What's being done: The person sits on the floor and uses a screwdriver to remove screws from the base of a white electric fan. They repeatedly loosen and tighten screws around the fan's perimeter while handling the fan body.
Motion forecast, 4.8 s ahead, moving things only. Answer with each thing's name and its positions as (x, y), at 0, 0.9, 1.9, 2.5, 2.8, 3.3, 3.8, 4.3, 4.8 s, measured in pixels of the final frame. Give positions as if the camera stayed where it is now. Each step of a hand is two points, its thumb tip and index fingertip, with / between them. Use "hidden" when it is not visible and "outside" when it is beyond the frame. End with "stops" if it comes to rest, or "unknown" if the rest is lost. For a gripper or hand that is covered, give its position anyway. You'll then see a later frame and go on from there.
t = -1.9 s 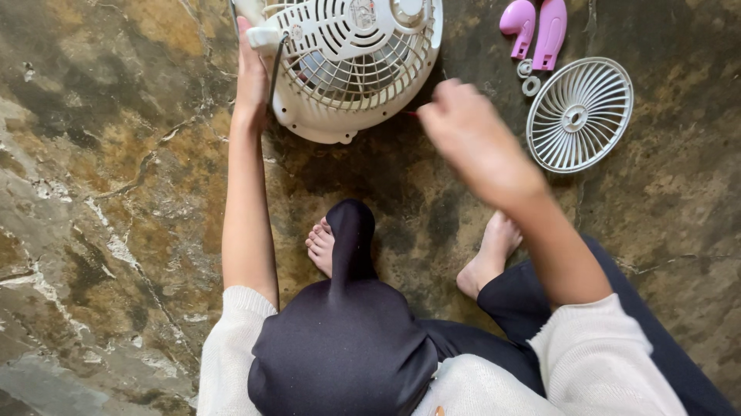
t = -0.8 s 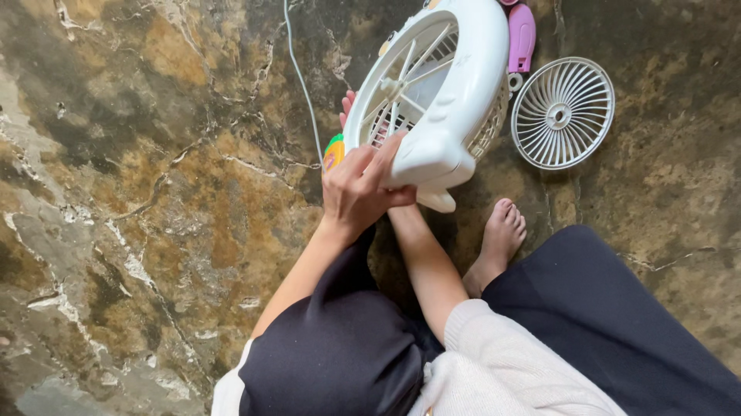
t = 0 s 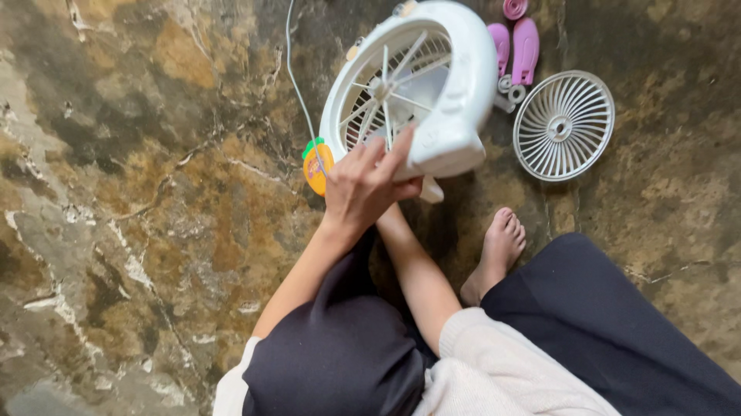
white electric fan: (408, 95) (405, 87) (321, 62) (323, 62) (318, 64) (296, 68) (289, 63) (316, 47) (326, 42)
clear-handled tester screwdriver with red shaft: hidden (502, 101) (506, 85) (486, 102) (501, 78) (488, 75) stops
left hand: (415, 173)/(412, 123) (412, 155)/(398, 104) (239, 69)/(267, 66) (231, 61)/(259, 56) (228, 69)/(257, 60) (212, 88)/(235, 61) (188, 65)/(226, 53) (237, 94)/(270, 69) (277, 107)/(289, 94)
right hand: (394, 136)/(370, 106) (424, 134)/(407, 122) (498, 83)/(507, 78) (491, 105)/(494, 100) (497, 92)/(506, 83) (430, 118)/(426, 109) (358, 139)/(366, 128) (485, 13)/(491, 15) outside

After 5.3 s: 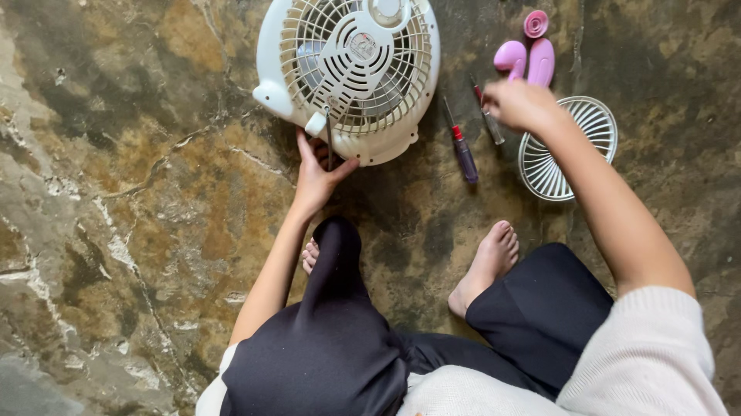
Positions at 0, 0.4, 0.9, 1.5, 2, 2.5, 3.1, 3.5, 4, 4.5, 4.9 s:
white electric fan: (350, 67) (355, 75) (357, 77) (365, 86) (367, 89) (364, 98) stops
purple-handled screwdriver: (461, 148) (458, 145) (484, 139) (450, 156) (438, 159) (430, 181) (436, 188) (433, 191) (431, 193) (428, 196) hidden
left hand: (353, 161)/(301, 123) (362, 152)/(314, 122) (356, 155)/(326, 137) (390, 176)/(373, 165) (390, 180)/(369, 165) (382, 213)/(372, 182) (441, 171)/(437, 145) (444, 148)/(432, 153) (449, 176)/(452, 147) (422, 154)/(415, 135) (446, 167)/(435, 150)
right hand: (487, 106)/(489, 100) (449, 164)/(472, 143) (492, 152)/(503, 143) (452, 163)/(470, 158) (433, 169)/(452, 167) (415, 180)/(435, 171) (416, 192)/(428, 174) (450, 172)/(450, 188) (424, 196)/(447, 190) (417, 214)/(418, 206) (420, 199)/(442, 203)

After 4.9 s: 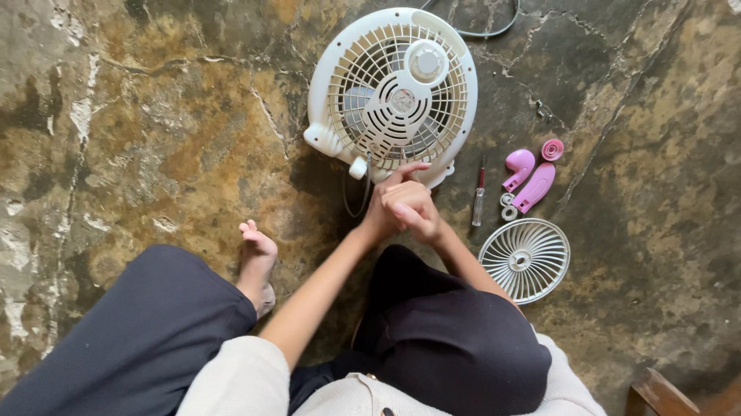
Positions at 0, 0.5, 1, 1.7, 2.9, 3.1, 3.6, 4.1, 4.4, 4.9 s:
left hand: (421, 196)/(420, 178) (420, 188)/(419, 182) (422, 192)/(420, 188) (407, 176)/(405, 160) (424, 189)/(428, 184) (420, 194)/(425, 179) (418, 169)/(415, 159) (418, 193)/(420, 177) (422, 175)/(412, 160) (417, 192)/(413, 161)
right hand: (395, 204)/(408, 220) (382, 202)/(387, 212) (385, 207)/(388, 209) (389, 197)/(400, 185) (407, 188)/(403, 208) (393, 192)/(419, 199) (394, 210)/(407, 195) (385, 197)/(411, 202) (396, 192)/(400, 194) (391, 200)/(397, 203)

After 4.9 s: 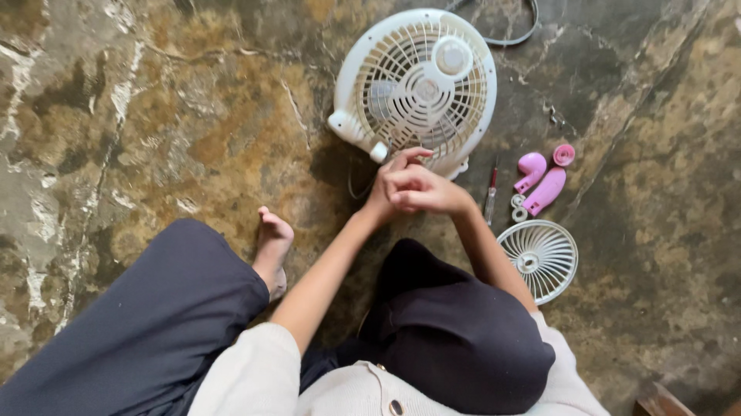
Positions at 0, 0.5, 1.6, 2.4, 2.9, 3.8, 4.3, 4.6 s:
left hand: (421, 197)/(418, 167) (422, 175)/(417, 157) (417, 172)/(411, 161) (412, 189)/(404, 173) (422, 194)/(417, 174) (412, 179)/(400, 182) (399, 194)/(399, 182) (405, 176)/(394, 180)
right hand: (397, 201)/(402, 205) (410, 196)/(417, 184) (398, 196)/(413, 183) (389, 176)/(388, 167) (404, 187)/(406, 185) (402, 186)/(414, 177) (390, 202)/(391, 198) (393, 182)/(406, 174)

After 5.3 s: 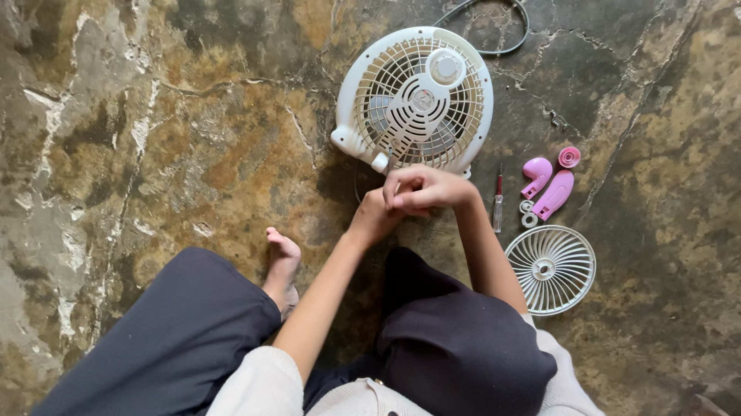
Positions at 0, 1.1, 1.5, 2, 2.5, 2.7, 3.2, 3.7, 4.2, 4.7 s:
purple-handled screwdriver: (417, 188) (422, 196) (420, 195) (418, 194) (428, 194) (423, 193) (417, 190) (417, 179) (518, 200) (475, 234)
left hand: (409, 200)/(411, 187) (413, 180)/(400, 186) (416, 210)/(420, 191) (424, 190)/(404, 192) (419, 209)/(422, 188) (420, 193)/(413, 181) (426, 212)/(404, 167) (382, 174)/(371, 153) (395, 145)/(379, 115) (416, 158)/(397, 97)
right hand: (395, 200)/(390, 201) (402, 188)/(417, 178) (404, 192)/(407, 193) (413, 211)/(423, 184) (409, 194)/(402, 185) (405, 197)/(418, 174) (407, 196)/(412, 158) (407, 187)/(417, 167) (537, 204)/(544, 199) (475, 247)/(487, 237)

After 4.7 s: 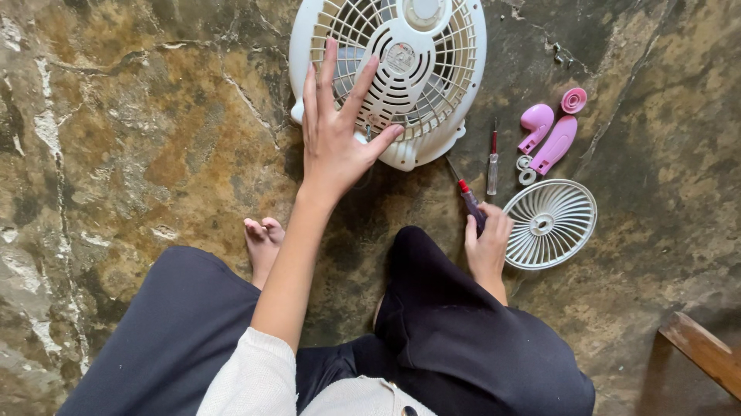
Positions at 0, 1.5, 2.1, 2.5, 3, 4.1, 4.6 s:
clear-handled tester screwdriver with red shaft: (493, 159) (430, 174) (402, 168) (397, 163) hidden (409, 188) hidden
left hand: (402, 135)/(372, 61) (403, 133)/(369, 66) (400, 134)/(365, 67) (400, 131)/(362, 70) (361, 158)/(361, 147) (418, 178)/(407, 174) (407, 171)/(405, 163)
right hand: (470, 216)/(484, 205) (437, 185)/(450, 178) (418, 182)/(425, 183) (420, 182)/(420, 181) (417, 178)/(408, 171) (426, 187)/(422, 187) (416, 190)/(428, 188)

